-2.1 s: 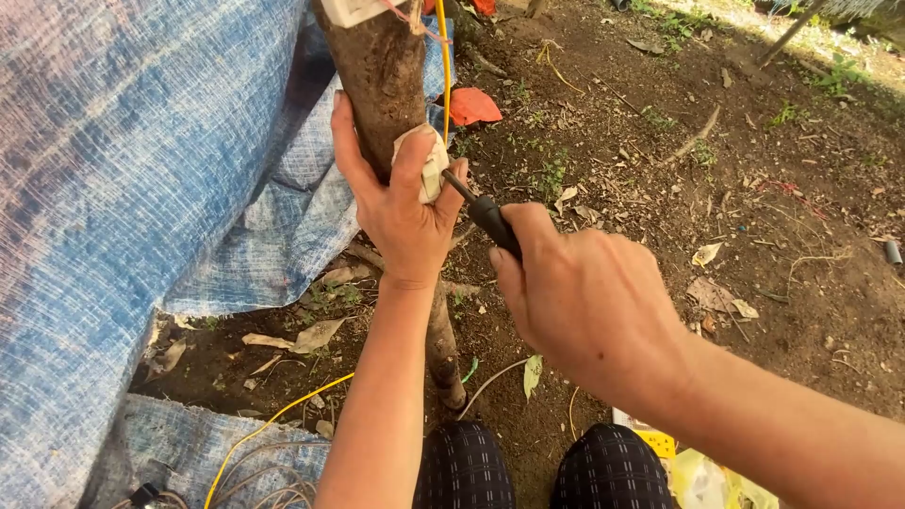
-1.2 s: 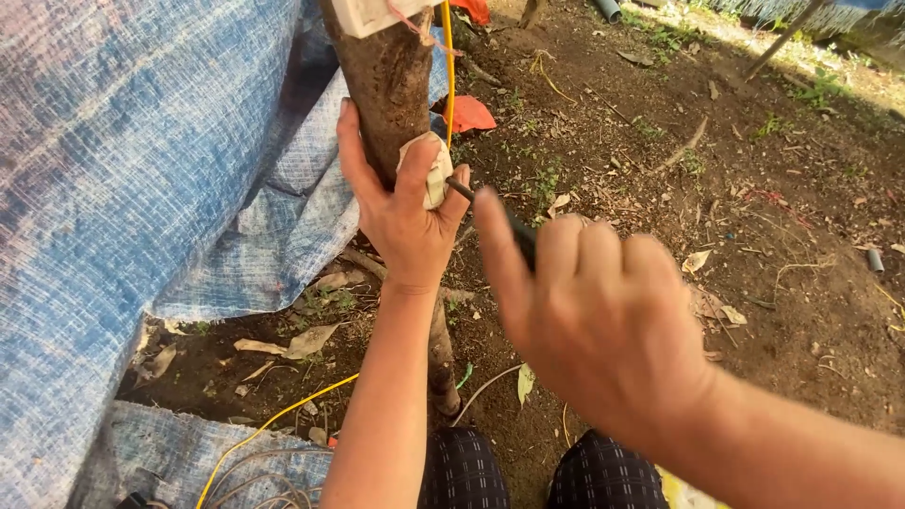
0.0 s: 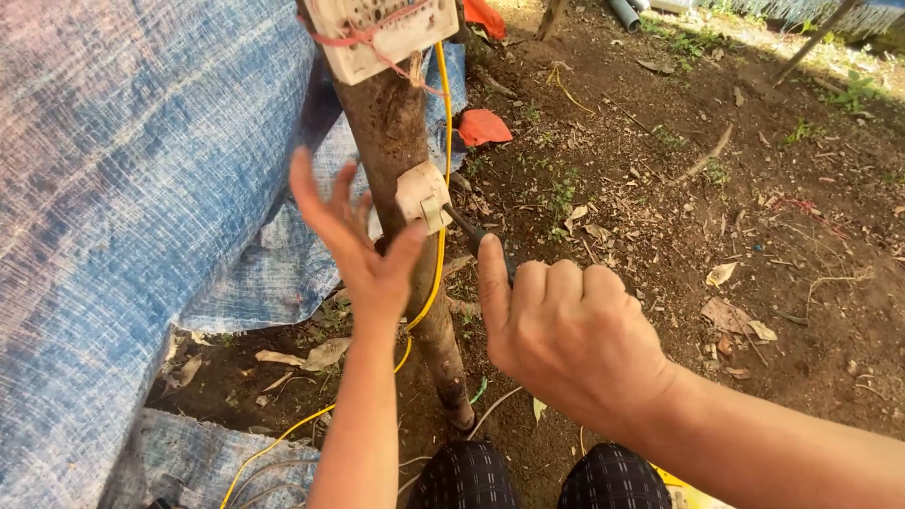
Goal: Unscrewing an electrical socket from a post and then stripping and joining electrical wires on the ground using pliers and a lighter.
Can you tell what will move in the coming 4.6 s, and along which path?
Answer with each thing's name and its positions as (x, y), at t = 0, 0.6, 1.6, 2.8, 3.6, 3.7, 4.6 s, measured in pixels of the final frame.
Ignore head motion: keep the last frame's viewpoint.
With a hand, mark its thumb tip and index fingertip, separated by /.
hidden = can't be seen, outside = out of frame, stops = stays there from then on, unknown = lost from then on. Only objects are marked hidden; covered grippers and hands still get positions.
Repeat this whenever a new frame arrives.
black-handled screwdriver: (498, 254) (495, 236) (513, 247) (483, 231) (488, 238) (482, 234) (487, 225)
left hand: (423, 227)/(304, 158) (427, 212)/(367, 131) (475, 212)/(372, 141) (454, 208)/(354, 143) (455, 206)/(352, 143) (458, 203)/(359, 139) (451, 205)/(362, 134)
right hand: (537, 273)/(496, 228) (508, 257)/(498, 268) (530, 247)/(507, 201) (486, 244)/(521, 253) (500, 242)/(491, 205) (483, 243)/(518, 254) (484, 241)/(481, 253)

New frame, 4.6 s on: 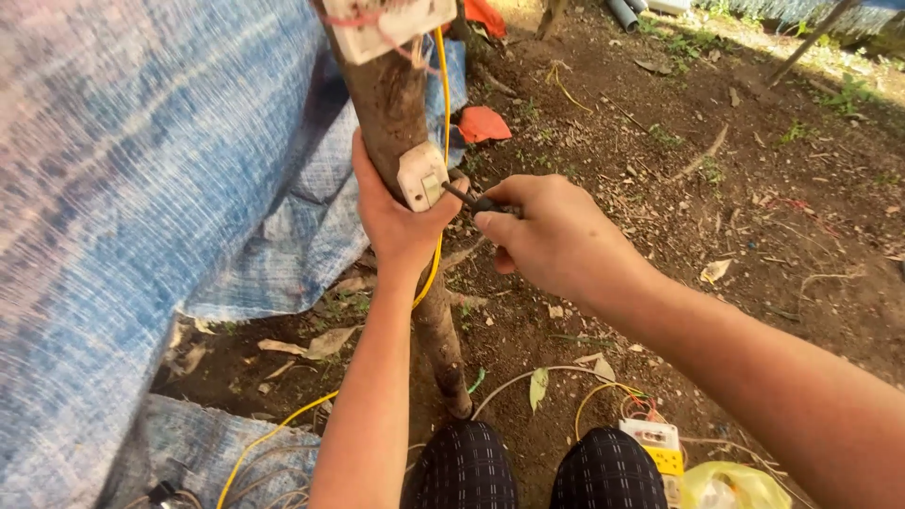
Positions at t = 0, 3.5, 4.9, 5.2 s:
black-handled screwdriver: (492, 209) hidden hidden (605, 336)

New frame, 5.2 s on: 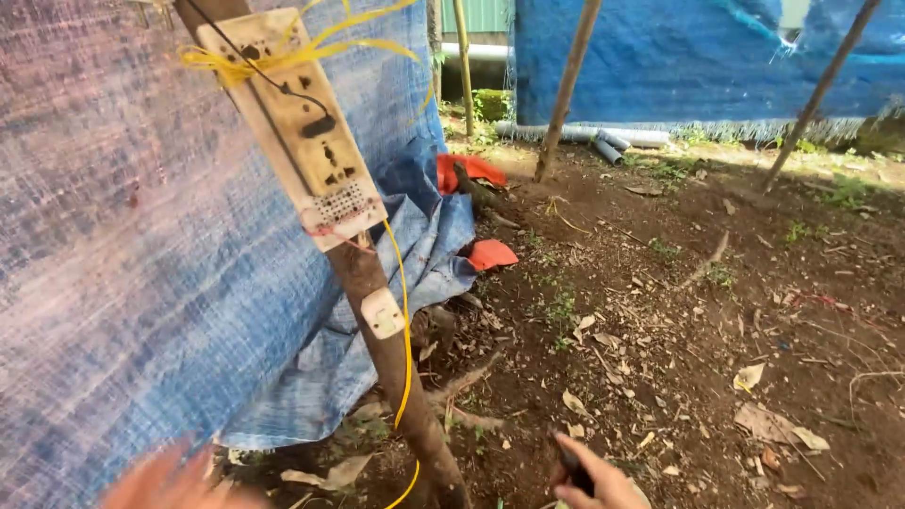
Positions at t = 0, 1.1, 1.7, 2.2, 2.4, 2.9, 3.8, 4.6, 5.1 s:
black-handled screwdriver: (570, 464) (442, 358) (436, 353) (436, 354) (432, 354) (431, 356) (431, 356) (427, 363) (424, 361)
left hand: (228, 433)/(202, 400) (424, 325)/(392, 306) (432, 331)/(396, 308) (432, 330)/(398, 308) (430, 329)/(400, 309) stops
right hand: (555, 490)/(545, 432) (453, 375)/(442, 337) (461, 378)/(448, 351) (451, 377)/(445, 364) (456, 385)/(432, 355) (460, 397)/(437, 365) (457, 398)/(444, 368) (433, 406)/(443, 364) (431, 408)/(439, 359)

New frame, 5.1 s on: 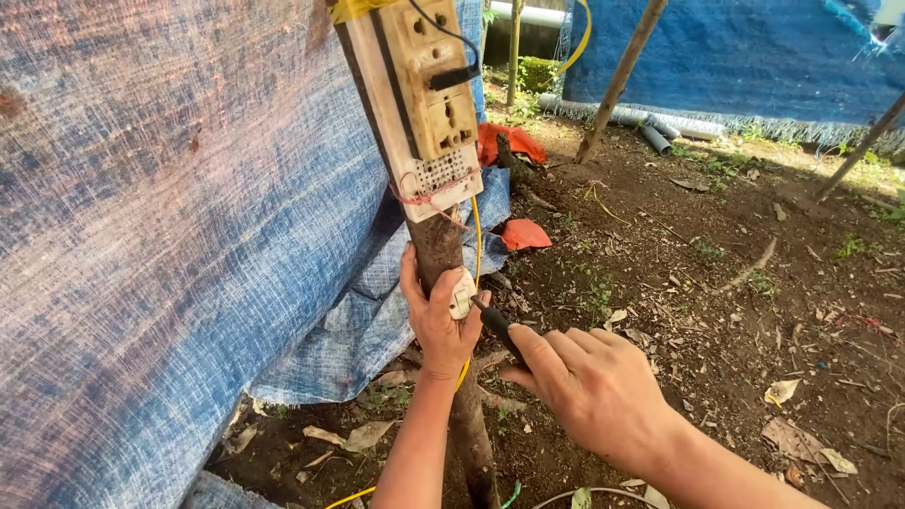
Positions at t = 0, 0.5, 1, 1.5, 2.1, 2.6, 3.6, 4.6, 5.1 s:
black-handled screwdriver: (501, 327) (501, 317) (509, 322) (508, 326) (499, 321) (503, 327) (522, 330) outside (495, 502)
left hand: (488, 292)/(461, 271) (487, 293)/(461, 272) (492, 295)/(466, 273) (489, 292)/(460, 271) (487, 292)/(457, 268) (487, 292)/(458, 271) (482, 308)/(436, 275) (392, 385)/(374, 352) outside/(502, 475)
right hand: (504, 373)/(517, 326) (517, 366)/(516, 321) (550, 362)/(529, 318) (517, 352)/(537, 338) (524, 339)/(522, 318) (526, 356)/(529, 330) (536, 344)/(553, 334) outside/(551, 501) outside/(488, 498)

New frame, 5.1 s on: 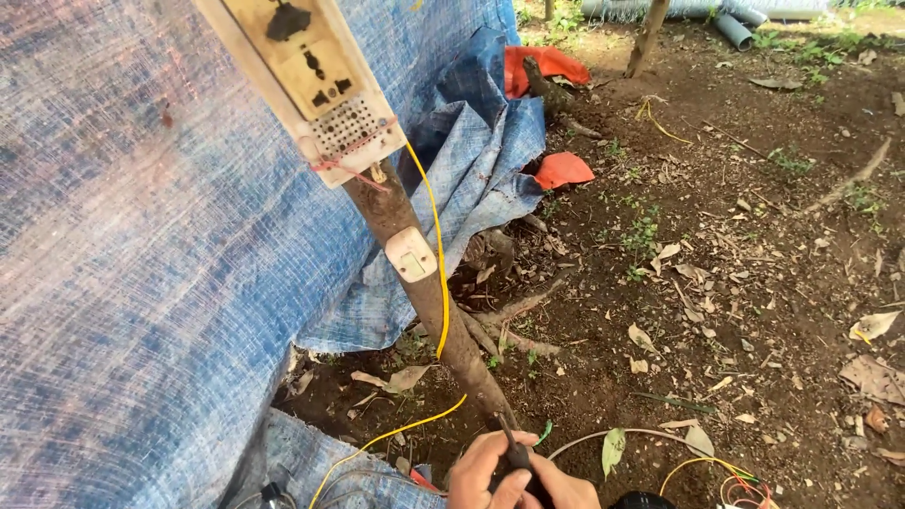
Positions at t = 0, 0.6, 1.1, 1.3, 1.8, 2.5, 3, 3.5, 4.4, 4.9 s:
black-handled screwdriver: (523, 464) (423, 352) (431, 337) (430, 338) (463, 339) (481, 322) (482, 322) (527, 317) (526, 311) (521, 301)
left hand: (523, 478)/(528, 442) (420, 334)/(427, 311) (421, 320)/(436, 302) (423, 320)/(439, 303) (448, 321)/(478, 308) (498, 336)/(486, 317) (511, 290)/(447, 242) (507, 271)/(423, 219) (507, 273)/(423, 228) (505, 273)/(424, 228)
right hand: (520, 492)/(521, 456) (530, 498)/(522, 466) (485, 454)/(474, 416) (457, 432)/(447, 391) (465, 405)/(462, 374) (476, 390)/(486, 358) (493, 374)/(490, 345) (544, 346)/(553, 328) (510, 338)/(547, 313) (536, 326)/(525, 303)

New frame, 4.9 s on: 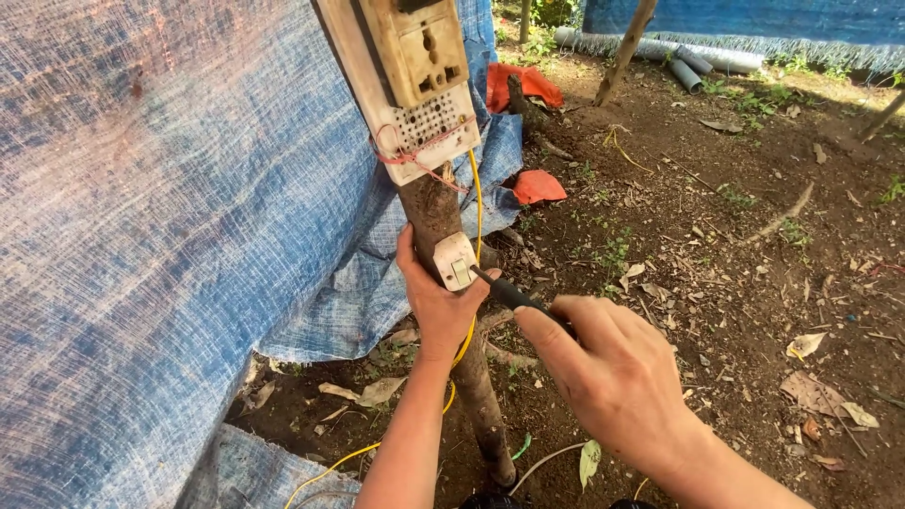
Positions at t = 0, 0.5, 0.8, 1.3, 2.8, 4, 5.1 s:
black-handled screwdriver: (523, 304) (523, 302) (550, 308) (552, 285) (509, 301) (505, 310) (510, 304)
left hand: (494, 277)/(413, 227) (491, 277)/(411, 226) (492, 277)/(412, 227) (469, 272)/(395, 229) (479, 273)/(402, 233) (499, 289)/(505, 278) (513, 292)/(510, 275)
right hand: (537, 330)/(528, 306) (541, 332)/(535, 302) (567, 328)/(576, 297) (578, 301)/(575, 279) (518, 327)/(517, 280) (512, 345)/(516, 319) (520, 337)/(526, 320)

